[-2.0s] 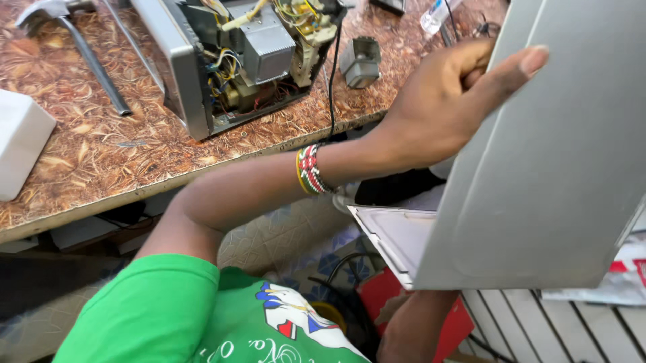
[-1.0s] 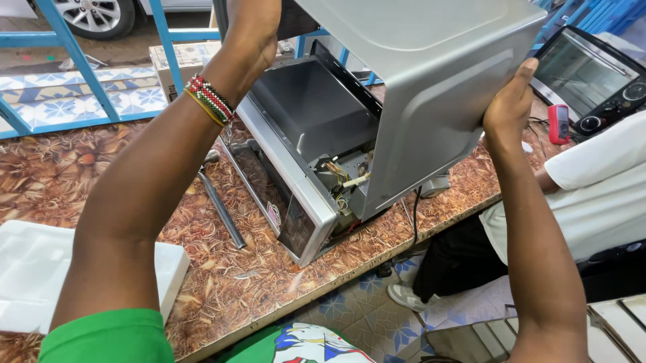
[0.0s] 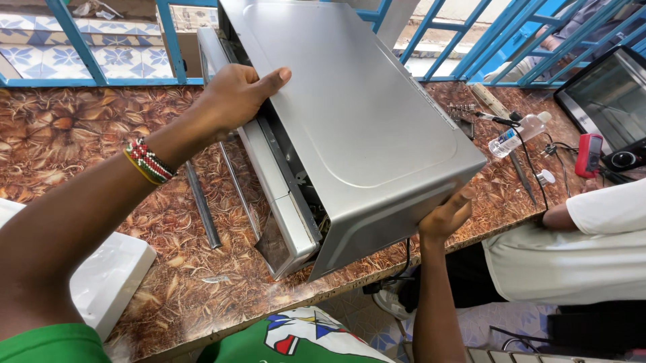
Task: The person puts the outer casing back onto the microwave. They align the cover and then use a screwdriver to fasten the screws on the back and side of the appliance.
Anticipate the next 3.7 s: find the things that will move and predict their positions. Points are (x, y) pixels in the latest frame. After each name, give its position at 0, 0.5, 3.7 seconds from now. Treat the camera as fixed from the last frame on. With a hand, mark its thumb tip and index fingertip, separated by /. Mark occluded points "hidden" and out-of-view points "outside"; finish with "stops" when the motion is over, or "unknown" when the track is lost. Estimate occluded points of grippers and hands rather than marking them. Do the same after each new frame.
silver metal microwave cover: (348, 116) (339, 121) (331, 126)
left hand: (292, 76)/(245, 102) (288, 81)/(263, 124) (223, 17)/(224, 28)
right hand: (472, 199)/(444, 189) (451, 206)/(430, 214) (440, 194)/(451, 177)

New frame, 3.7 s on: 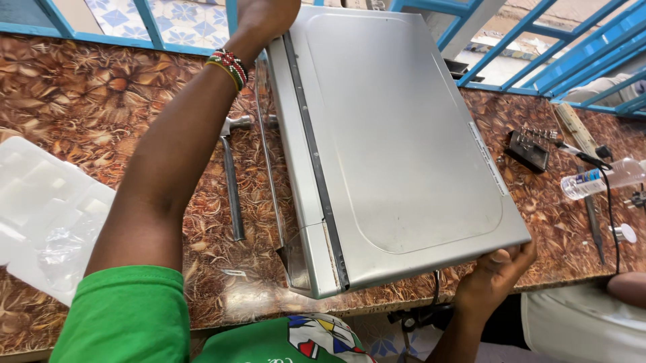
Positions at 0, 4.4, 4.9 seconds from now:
silver metal microwave cover: (389, 141) hidden (373, 145)
black power cord: (437, 287) (479, 267) (476, 262)
right hand: (507, 257)/(524, 234) (466, 272)/(471, 269) (468, 283)/(472, 260)

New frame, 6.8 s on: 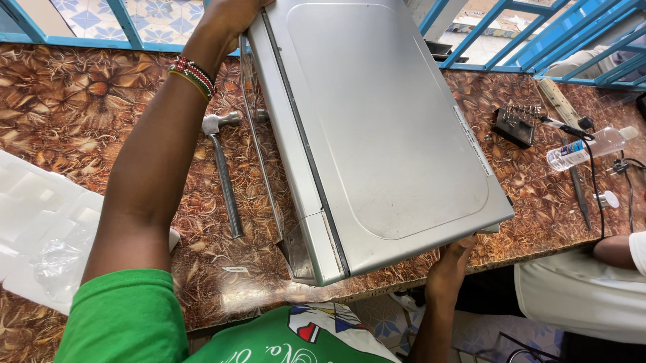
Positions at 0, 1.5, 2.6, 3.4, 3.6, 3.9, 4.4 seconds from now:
silver metal microwave cover: (378, 126) (385, 123) (379, 117) (384, 117) (382, 112) (387, 123) (385, 149)
left hand: outside (308, 85)/(251, 58) (314, 81)/(244, 59) (328, 64)/(333, 61) (329, 67)/(340, 70) (330, 68)/(349, 54) (367, 246)/(391, 193)
right hand: (472, 249)/(474, 228) (435, 123)/(453, 86) (437, 69)/(435, 57) (442, 25)/(402, 31) (426, 19)/(401, 19) (425, 19)/(408, 33) (477, 125)/(455, 87)

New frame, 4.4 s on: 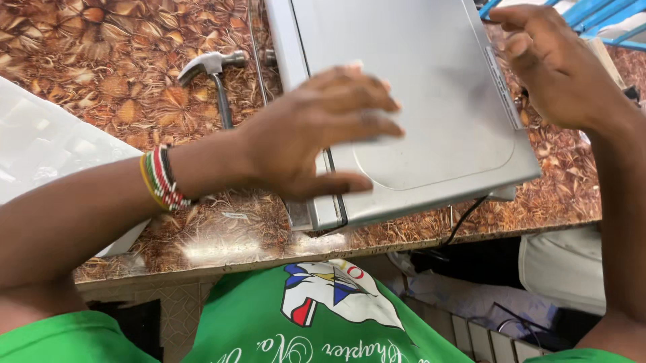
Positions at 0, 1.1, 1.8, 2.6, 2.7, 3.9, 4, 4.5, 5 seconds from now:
silver metal microwave cover: (399, 71) (414, 49) (435, 25) (426, 22) (422, 24) (402, 59) (402, 60) (398, 62) (412, 86)
left hand: (367, 184)/(401, 131) (394, 218)/(410, 193) (400, 184)/(406, 179) (389, 180)/(392, 183) (385, 181)/(392, 181) (345, 248)/(356, 200) (347, 240)/(354, 202) (355, 233)/(353, 204) (361, 235)/(357, 199)
right hand: (516, 50)/(492, 11) (544, 90)/(494, 52) (552, 64)/(477, 100) (513, 68)/(478, 87) (522, 78)/(491, 89) (424, 217)/(442, 199) (414, 219)/(455, 203) (401, 213)/(460, 189) (420, 209)/(490, 190)

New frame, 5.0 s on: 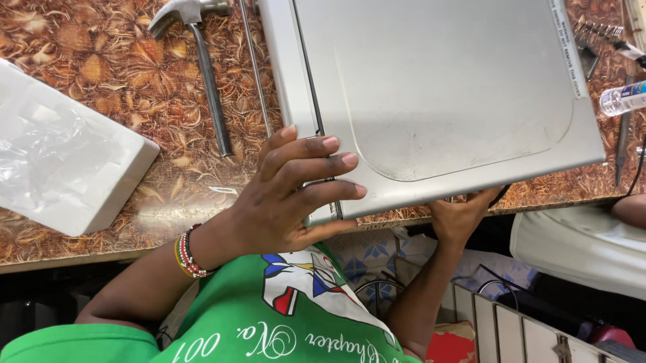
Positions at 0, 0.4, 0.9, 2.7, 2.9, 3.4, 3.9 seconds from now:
silver metal microwave cover: (434, 55) (426, 68) (429, 64) outside (419, 8) (450, 25) (436, 14)
left hand: (361, 230)/(359, 194) (357, 224)/(356, 196) (344, 242)/(350, 195) (384, 179)/(430, 147) (377, 184)/(427, 148) (319, 101)/(350, 18) outside
right hand: (425, 192)/(503, 175) (409, 193)/(459, 179) (605, 229)/(557, 202) (498, 181)/(483, 163) (505, 184)/(488, 169) (557, 144)/(534, 66) (565, 35)/(485, 20)

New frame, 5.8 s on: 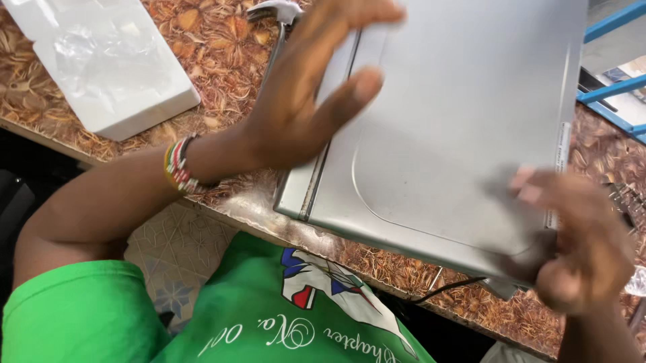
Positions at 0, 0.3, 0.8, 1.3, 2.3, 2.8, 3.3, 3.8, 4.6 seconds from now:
silver metal microwave cover: (464, 106) (449, 85) (440, 84) (407, 125) (416, 138) (421, 123) (433, 180) (433, 187) (418, 196)
right hand: (580, 277)/(548, 190) (466, 335)/(466, 268) (475, 281)/(453, 280) (474, 333)/(480, 315) (480, 297)/(476, 261) (368, 254)/(445, 273) (387, 263)/(465, 278) (400, 260)/(480, 275) (386, 246)/(431, 259)

